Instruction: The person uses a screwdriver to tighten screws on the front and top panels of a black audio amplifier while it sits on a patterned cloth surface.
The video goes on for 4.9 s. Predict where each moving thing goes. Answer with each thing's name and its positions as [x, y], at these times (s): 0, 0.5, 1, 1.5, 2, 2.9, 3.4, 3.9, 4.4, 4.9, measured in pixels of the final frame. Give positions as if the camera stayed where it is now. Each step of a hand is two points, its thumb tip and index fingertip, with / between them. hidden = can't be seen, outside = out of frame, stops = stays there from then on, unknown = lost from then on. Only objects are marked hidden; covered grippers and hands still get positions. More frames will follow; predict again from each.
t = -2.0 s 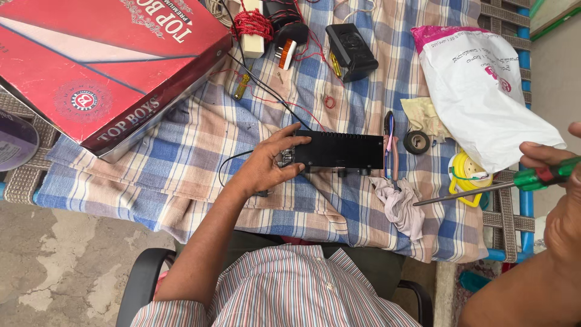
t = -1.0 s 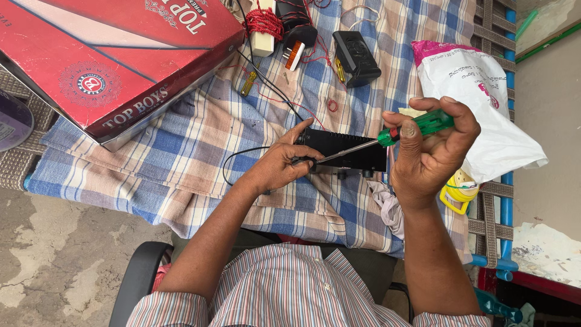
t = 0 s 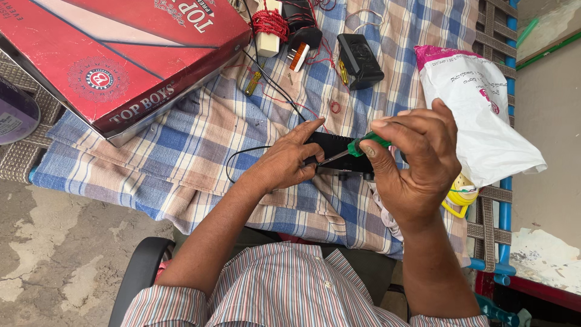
green-handled screwdriver: [354, 148] [356, 151] [356, 149] [357, 152] [351, 150] [359, 153] [357, 150] [360, 152] [408, 157] [346, 170]
left hand: [310, 170]/[318, 159] [309, 170]/[316, 161] [308, 169]/[316, 160] [308, 169]/[315, 161] [309, 168]/[316, 160] [308, 169]/[316, 160] [309, 169]/[316, 160] [315, 173]/[319, 160] [321, 169]/[317, 160] [328, 166]/[313, 158]
right hand: [352, 147]/[377, 120] [361, 146]/[381, 124] [370, 145]/[382, 132] [353, 144]/[379, 123] [354, 154]/[378, 128] [357, 148]/[374, 133] [360, 150]/[378, 134] [364, 148]/[380, 126] [422, 150]/[488, 127] [331, 170]/[334, 157]

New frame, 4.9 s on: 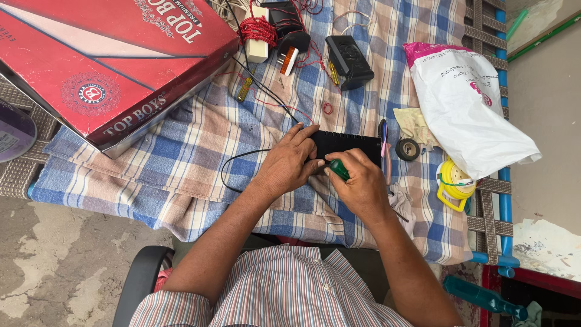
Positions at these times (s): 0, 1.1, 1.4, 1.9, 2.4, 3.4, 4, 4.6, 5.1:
green-handled screwdriver: [340, 170] [328, 168] [343, 164] [423, 158] [471, 154] [445, 171] [442, 164] [430, 140] [423, 142]
left hand: [323, 167]/[308, 160] [301, 171]/[309, 158] [303, 171]/[306, 158] [314, 168]/[303, 156] [320, 166]/[314, 149] [350, 166]/[363, 161] [348, 168]/[361, 162] stops
right hand: [325, 171]/[328, 158] [314, 165]/[315, 159] [323, 161]/[325, 155] [413, 156]/[420, 160] [460, 155]/[468, 140] [462, 168]/[514, 170] [457, 158]/[507, 157] [443, 131]/[480, 103] [421, 139]/[458, 106]

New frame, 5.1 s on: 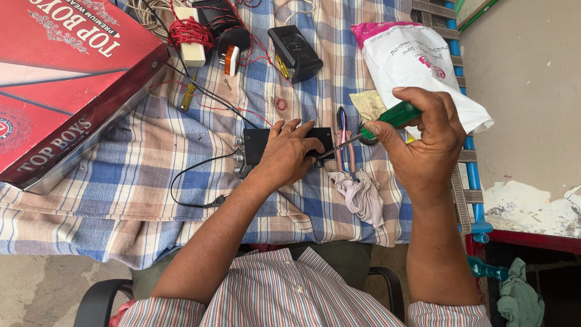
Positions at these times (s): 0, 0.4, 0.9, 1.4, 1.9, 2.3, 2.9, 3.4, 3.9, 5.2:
green-handled screwdriver: [368, 133] [361, 134] [361, 138] [359, 143] [363, 138] [365, 140] [365, 144] [369, 141] [367, 141] [339, 161]
right hand: [366, 129]/[396, 90] [363, 129]/[384, 99] [367, 132]/[391, 107] [373, 134]/[391, 113] [381, 129]/[396, 111] [386, 127]/[403, 107] [386, 131]/[406, 111] [402, 132]/[416, 112] [389, 134]/[406, 115] [323, 162]/[326, 151]

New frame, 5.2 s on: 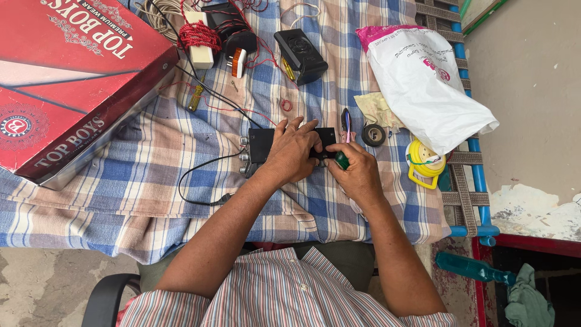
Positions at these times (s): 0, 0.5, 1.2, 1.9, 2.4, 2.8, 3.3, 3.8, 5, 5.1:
green-handled screwdriver: [342, 161] [365, 150] [405, 135] [407, 124] [396, 111] [389, 107] [376, 102] [378, 97] [371, 110] [371, 108]
left hand: [315, 165]/[315, 154] [314, 164]/[315, 154] [323, 165]/[317, 142] [314, 167]/[332, 131] [314, 166]/[332, 133] stops
right hand: [326, 162]/[329, 151] [348, 146]/[350, 142] [395, 133]/[400, 130] [429, 112]/[465, 96] [414, 98]/[449, 79] [403, 93]/[435, 70] [385, 92]/[405, 58] [374, 97]/[407, 60] [371, 94]/[391, 73] [386, 93]/[400, 72]

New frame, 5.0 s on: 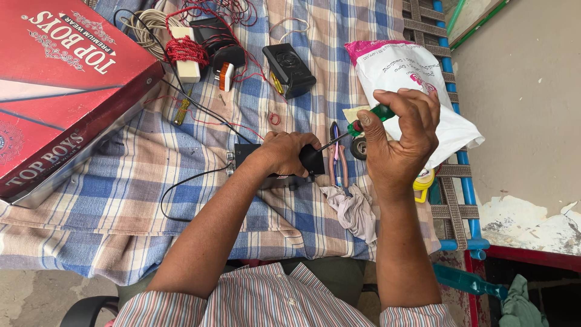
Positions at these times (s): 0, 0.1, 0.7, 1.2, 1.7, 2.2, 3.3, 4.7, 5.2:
green-handled screwdriver: [356, 128] [356, 127] [362, 132] [364, 125] [361, 128] [363, 131] [361, 131] [335, 158] [384, 142]
left hand: [305, 183]/[317, 150] [305, 182]/[317, 149] [304, 182]/[317, 151] [304, 182]/[317, 150] [304, 183]/[317, 150] [305, 182]/[316, 149] [304, 183]/[316, 152] [304, 184]/[308, 146] [301, 187]/[306, 149]
right hand: [356, 113]/[374, 92] [370, 112]/[383, 91] [365, 116]/[393, 98] [380, 115]/[394, 97] [384, 113]/[397, 96] [373, 124]/[393, 101] [374, 125]/[395, 96] [319, 156]/[321, 152] [372, 143]/[375, 144]

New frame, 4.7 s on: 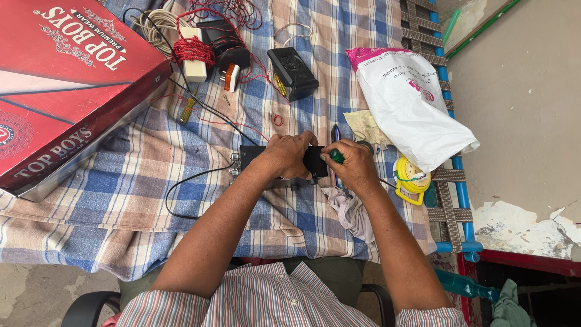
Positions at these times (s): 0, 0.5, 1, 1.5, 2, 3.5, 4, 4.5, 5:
green-handled screwdriver: [339, 158] [384, 144] [382, 153] [357, 177] [359, 173] [350, 184] [329, 175] [352, 183] [341, 165]
black audio amplifier: [284, 163] [280, 167] [276, 167] [273, 159] [291, 158] [283, 174] [287, 173] [302, 163] [290, 175]
left hand: [307, 184]/[312, 146] [305, 187]/[309, 149] [298, 190]/[302, 146] [293, 178]/[299, 136] [283, 186]/[280, 132] [253, 194]/[255, 138] [285, 190]/[290, 155] [281, 189]/[282, 134] [271, 200]/[254, 156]
right hand: [322, 156]/[325, 152] [372, 145]/[375, 146] [373, 152]/[375, 149] [335, 186]/[340, 157] [331, 190]/[340, 145] [304, 195]/[309, 152] [312, 188]/[319, 149] [329, 201]/[339, 157] [328, 194]/[323, 147]

